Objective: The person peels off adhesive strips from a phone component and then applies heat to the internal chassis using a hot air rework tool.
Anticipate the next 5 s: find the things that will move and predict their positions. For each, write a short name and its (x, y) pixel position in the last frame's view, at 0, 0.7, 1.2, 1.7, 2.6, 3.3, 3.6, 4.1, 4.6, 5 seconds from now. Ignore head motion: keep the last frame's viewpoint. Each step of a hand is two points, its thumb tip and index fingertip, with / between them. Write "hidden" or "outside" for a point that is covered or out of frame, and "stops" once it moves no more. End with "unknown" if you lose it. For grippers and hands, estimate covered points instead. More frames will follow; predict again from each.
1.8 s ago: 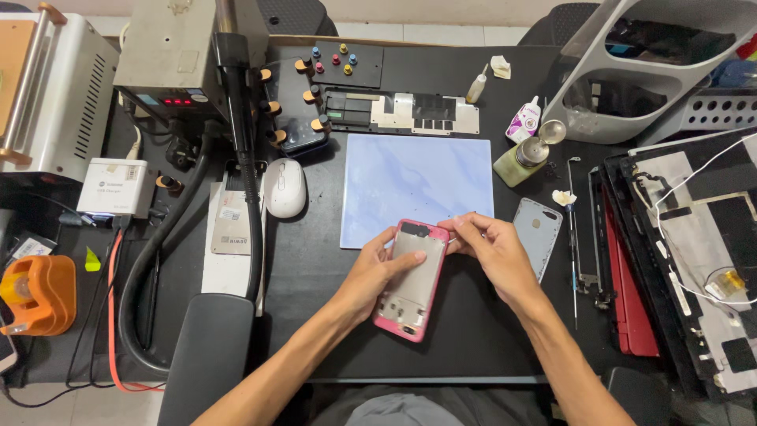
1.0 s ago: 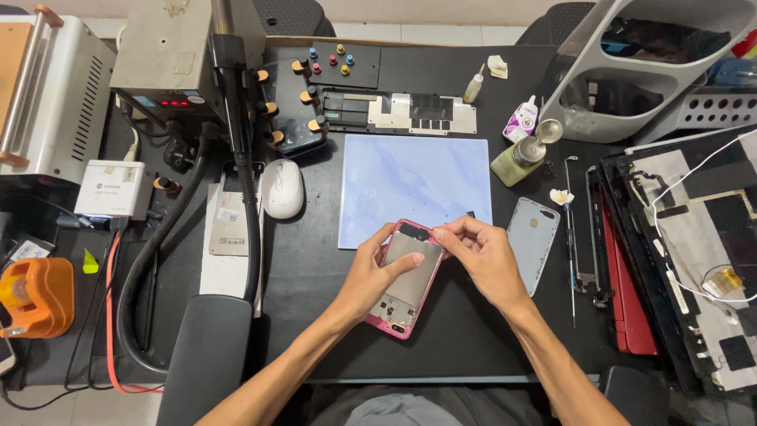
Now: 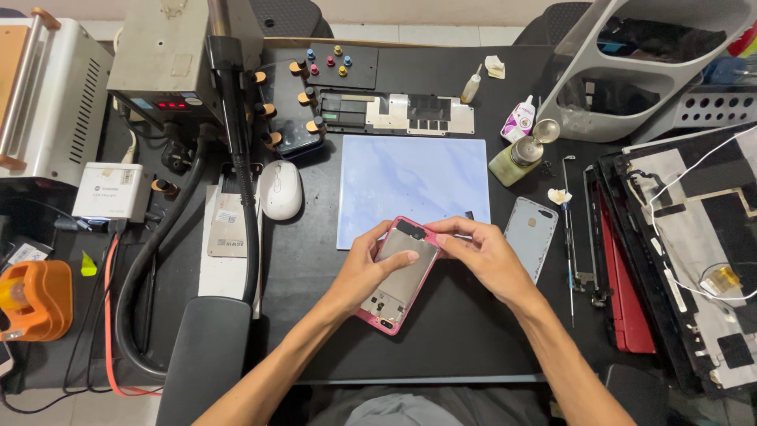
right hand: (439, 238)/(424, 229) (438, 237)/(423, 233) (436, 238)/(434, 243) (435, 239)/(425, 233) (427, 240)/(434, 249) (450, 225)/(445, 227) (449, 228)/(448, 230) (464, 223)/(453, 217) (442, 241)/(429, 227) (432, 240)/(420, 233)

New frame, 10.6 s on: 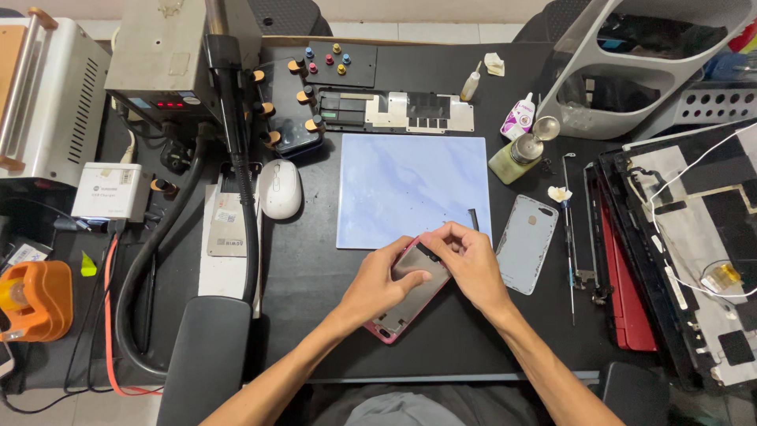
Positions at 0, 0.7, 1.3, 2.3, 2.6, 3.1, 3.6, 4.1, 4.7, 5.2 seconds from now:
pink phone chassis: (407, 289) (404, 288) (406, 291) (399, 241) (403, 238) (402, 247) (403, 252) (404, 252) (413, 259) (413, 259)
black hot air gun with hose: (229, 97) (229, 97) (229, 97) (229, 97) (229, 97) (229, 97) (222, 89) (202, 38) (535, 171) (521, 186)
left hand: (426, 276)/(424, 249) (423, 272)/(425, 245) (430, 279)/(430, 255) (391, 231)/(390, 218) (387, 222)/(390, 220) (213, 136)/(183, 131) (225, 112)/(231, 129) (214, 81)/(201, 68) (465, 205)/(466, 153) (425, 215)/(420, 169)
right hand: (427, 238)/(423, 244) (428, 240)/(420, 240) (427, 238)/(430, 249) (381, 279)/(411, 212) (388, 277)/(418, 210) (397, 281)/(408, 229) (395, 282)/(410, 235) (420, 262)/(416, 255) (479, 207)/(479, 173) (513, 210)/(503, 168)

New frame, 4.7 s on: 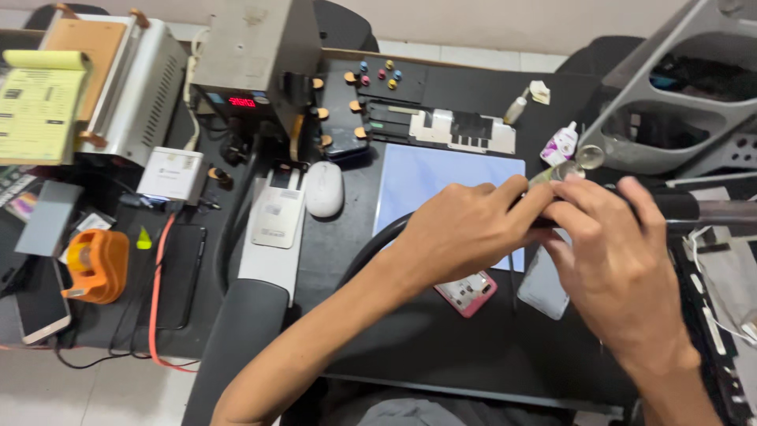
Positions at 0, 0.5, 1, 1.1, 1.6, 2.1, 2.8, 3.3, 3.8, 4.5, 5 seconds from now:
black hot air gun with hose: (609, 209) (592, 222) (732, 107) (730, 103) (523, 171) (399, 134) (212, 81) (222, 81) (240, 75) (442, 157) (438, 193)
silver phone panel with stickers: (277, 208) (277, 208) (277, 208) (277, 208) (277, 208) (277, 208) (277, 208) (286, 210) (283, 227) (293, 215) (293, 215)
white rectangular sheet: (269, 259) (269, 259) (269, 259) (269, 259) (269, 259) (269, 259) (269, 259) (288, 252) (303, 246) (326, 240) (326, 240)
left hand: (535, 230)/(545, 181) (496, 233)/(499, 189) (491, 229)/(474, 214) (487, 232)/(470, 213) (293, 166)/(284, 106) (414, 136)/(360, 89) (201, 53)/(197, 50) (223, 63)/(204, 44) (248, 58)/(236, 58) (475, 156)/(456, 107) (488, 180)/(447, 204)
right hand: (548, 235)/(558, 200) (580, 243)/(577, 201) (681, 225)/(680, 201) (702, 225)/(706, 206) (509, 195)/(506, 169) (372, 162)/(378, 131) (273, 265)/(314, 216) (292, 272)/(297, 219) (299, 262)/(284, 213) (547, 260)/(540, 249) (532, 267)/(522, 254)

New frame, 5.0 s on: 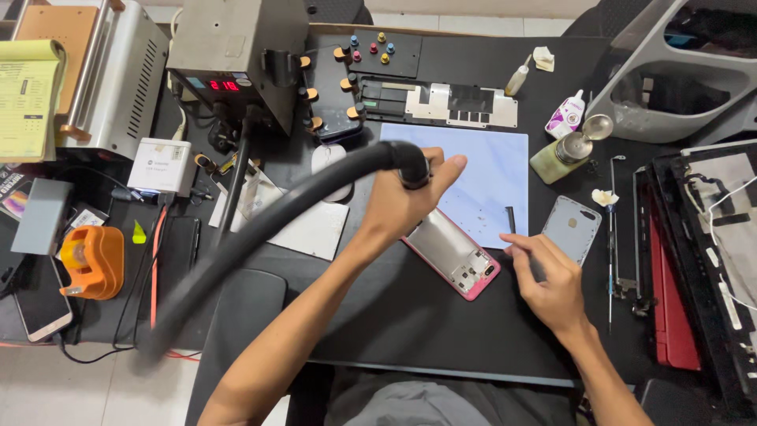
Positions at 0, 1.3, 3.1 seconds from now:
black hot air gun with hose: (414, 175) (443, 204) (435, 195)
left hand: (465, 160)/(423, 188) (492, 212)/(446, 231) (478, 207)/(437, 219)
right hand: (517, 248)/(507, 235) (537, 254)/(527, 242) (537, 253)/(529, 242)

